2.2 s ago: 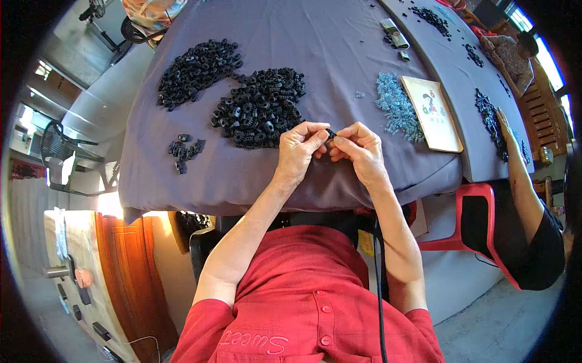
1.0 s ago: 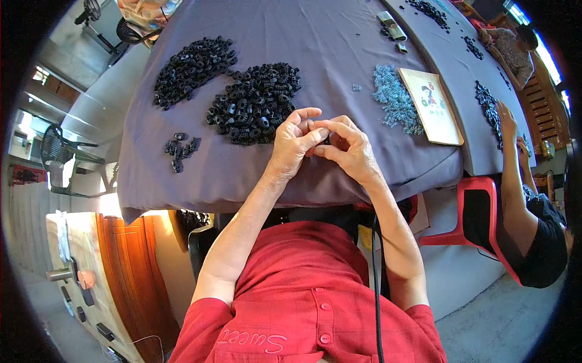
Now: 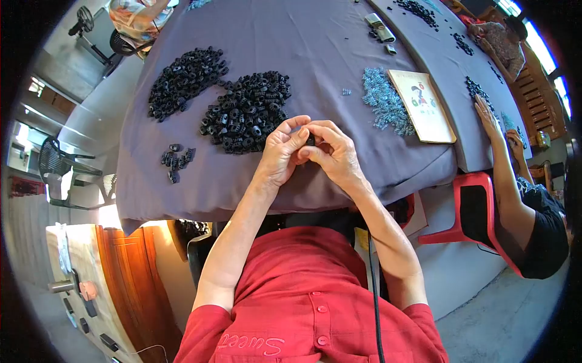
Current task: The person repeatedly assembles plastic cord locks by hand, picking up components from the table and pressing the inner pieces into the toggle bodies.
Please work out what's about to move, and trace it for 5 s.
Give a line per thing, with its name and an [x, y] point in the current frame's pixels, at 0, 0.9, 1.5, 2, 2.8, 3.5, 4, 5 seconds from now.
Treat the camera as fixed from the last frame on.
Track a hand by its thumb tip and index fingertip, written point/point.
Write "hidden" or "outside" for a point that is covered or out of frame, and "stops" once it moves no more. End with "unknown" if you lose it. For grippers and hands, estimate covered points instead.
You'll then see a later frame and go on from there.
black cord lock body: [310, 140] [306, 147] [186, 159] hidden hidden hidden hidden hidden
small metal spring: hidden hidden hidden [334, 135] [332, 132] [329, 129] [327, 132] [323, 129]
left hand: [305, 127]/[305, 119] [306, 136]/[304, 133] [181, 152]/[178, 149] [325, 139]/[326, 135] [327, 132]/[326, 135] [323, 124]/[322, 146] [318, 121]/[319, 147] [322, 132]/[324, 144]
right hand: [302, 150]/[306, 130] [361, 123]/[362, 121] [355, 122]/[356, 122] [341, 125]/[337, 124] [337, 137]/[333, 126] [341, 133]/[338, 129] [333, 130]/[333, 126] [330, 135]/[326, 131]

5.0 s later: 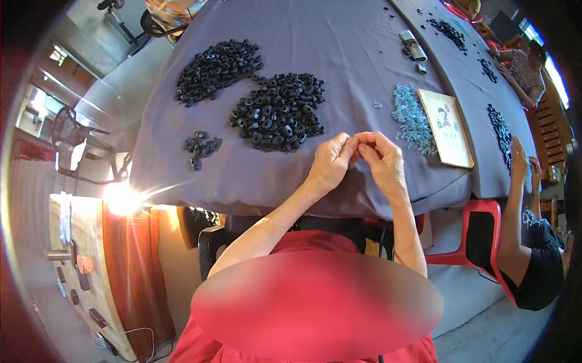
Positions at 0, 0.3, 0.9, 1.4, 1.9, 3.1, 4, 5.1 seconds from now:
black cord lock body: hidden hidden [322, 116] [344, 141] [345, 140] [345, 142] [347, 149] [353, 140]
small tangle of metal springs: [377, 105] [377, 105] [377, 105] [377, 105] [377, 105] [375, 104] [371, 116] hidden
left hand: [354, 141]/[354, 153] [343, 128]/[338, 138] [332, 118]/[322, 111] [347, 146]/[346, 135] [342, 134]/[344, 129] [337, 135]/[343, 133] [342, 142]/[345, 139] [349, 134]/[353, 130]
right hand: [361, 146]/[358, 141] [367, 139]/[364, 137] [361, 144]/[359, 140] [362, 143]/[360, 138] [357, 146]/[355, 143] [379, 106]/[378, 105] [375, 120]/[375, 114] [375, 130]/[368, 130]

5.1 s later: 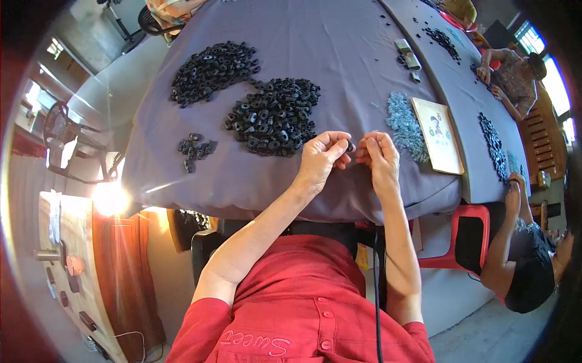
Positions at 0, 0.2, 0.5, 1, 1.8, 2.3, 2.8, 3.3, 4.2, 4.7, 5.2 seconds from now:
small black inner piece: hidden hidden [368, 148] [360, 151] [353, 154] [348, 153] [350, 154] hidden hidden hidden hidden
left hand: [345, 141]/[349, 137] [348, 143]/[352, 139] [343, 142]/[346, 137] [344, 144]/[346, 137] [347, 149]/[347, 145] [341, 146]/[342, 141] [344, 150]/[345, 144] [342, 148]/[339, 136] [343, 147]/[346, 138] [341, 142]/[345, 145] [221, 149]/[217, 144]
right hand: [370, 138]/[364, 137] [375, 146]/[367, 140] [371, 146]/[367, 141] [365, 152]/[364, 149] [356, 155]/[358, 157] [351, 155]/[352, 157] [351, 156]/[354, 158] [342, 164]/[348, 152] [338, 159]/[344, 144] [377, 133]/[373, 125] [371, 131]/[373, 130]

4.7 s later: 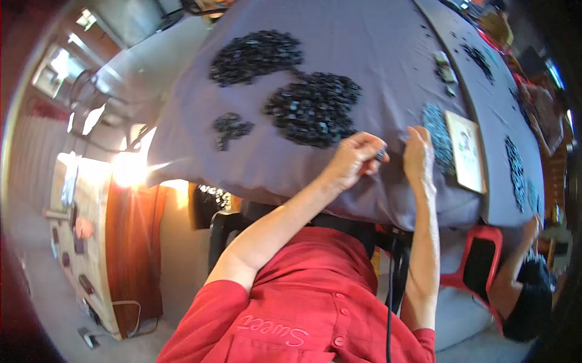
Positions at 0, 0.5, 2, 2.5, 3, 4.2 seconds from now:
handful of assembled black cord locks: [231, 128] [231, 128] [225, 130] [219, 136] [179, 141] hidden
left hand: [379, 142]/[382, 145] [261, 130]/[257, 125] [226, 129]/[222, 129] [220, 129]/[216, 132] [177, 123]/[173, 132] [172, 165]/[170, 162]

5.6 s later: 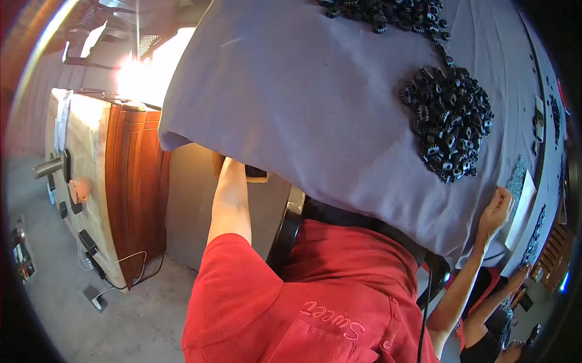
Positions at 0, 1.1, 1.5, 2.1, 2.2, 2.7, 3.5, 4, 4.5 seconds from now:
black cord lock body: hidden hidden hidden hidden hidden [497, 203] [481, 204] [483, 202] [476, 210]
left hand: [251, 132]/[249, 127] [162, 149]/[144, 150] [470, 180]/[482, 182] [490, 135]/[495, 128] [489, 135]/[495, 131] [492, 204]/[501, 201] [479, 207]/[485, 204] [481, 206]/[486, 202] [472, 215]/[479, 209]
right hand: [498, 191]/[500, 188] [507, 202]/[506, 199] [506, 206]/[507, 202] [504, 203]/[505, 203] [504, 204]/[505, 203] [504, 206]/[506, 202] [494, 220]/[495, 217] [491, 218]/[495, 214] [518, 185]/[519, 180]

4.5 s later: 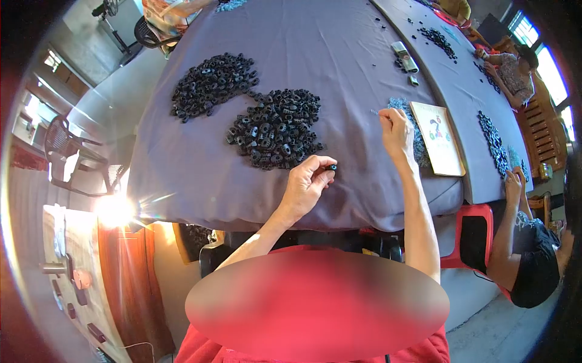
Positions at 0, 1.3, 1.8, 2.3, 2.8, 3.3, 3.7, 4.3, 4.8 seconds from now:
black cord lock body: [332, 168] [332, 165] [331, 166] [326, 162] [332, 169] [327, 167] [320, 160] [340, 157] [339, 161]
small black inner piece: hidden hidden hidden hidden hidden hidden [325, 145] [349, 161] [343, 164]
small metal spring: [375, 112] [347, 128] [346, 147] [360, 147] hidden hidden hidden hidden hidden
left hand: [331, 174]/[334, 166] [333, 171]/[336, 162] [329, 170]/[333, 161] [325, 166]/[329, 156] [330, 173]/[334, 165] [328, 171]/[327, 164] [319, 163]/[322, 154] [336, 157]/[337, 152] [338, 159]/[340, 155]
right hand: [383, 117]/[382, 114] [360, 131]/[357, 127] [354, 152]/[350, 147] [366, 149]/[365, 144] [369, 146]/[367, 142] [321, 146]/[321, 139] [328, 145]/[331, 141] [351, 164]/[348, 159] [346, 168]/[349, 165]

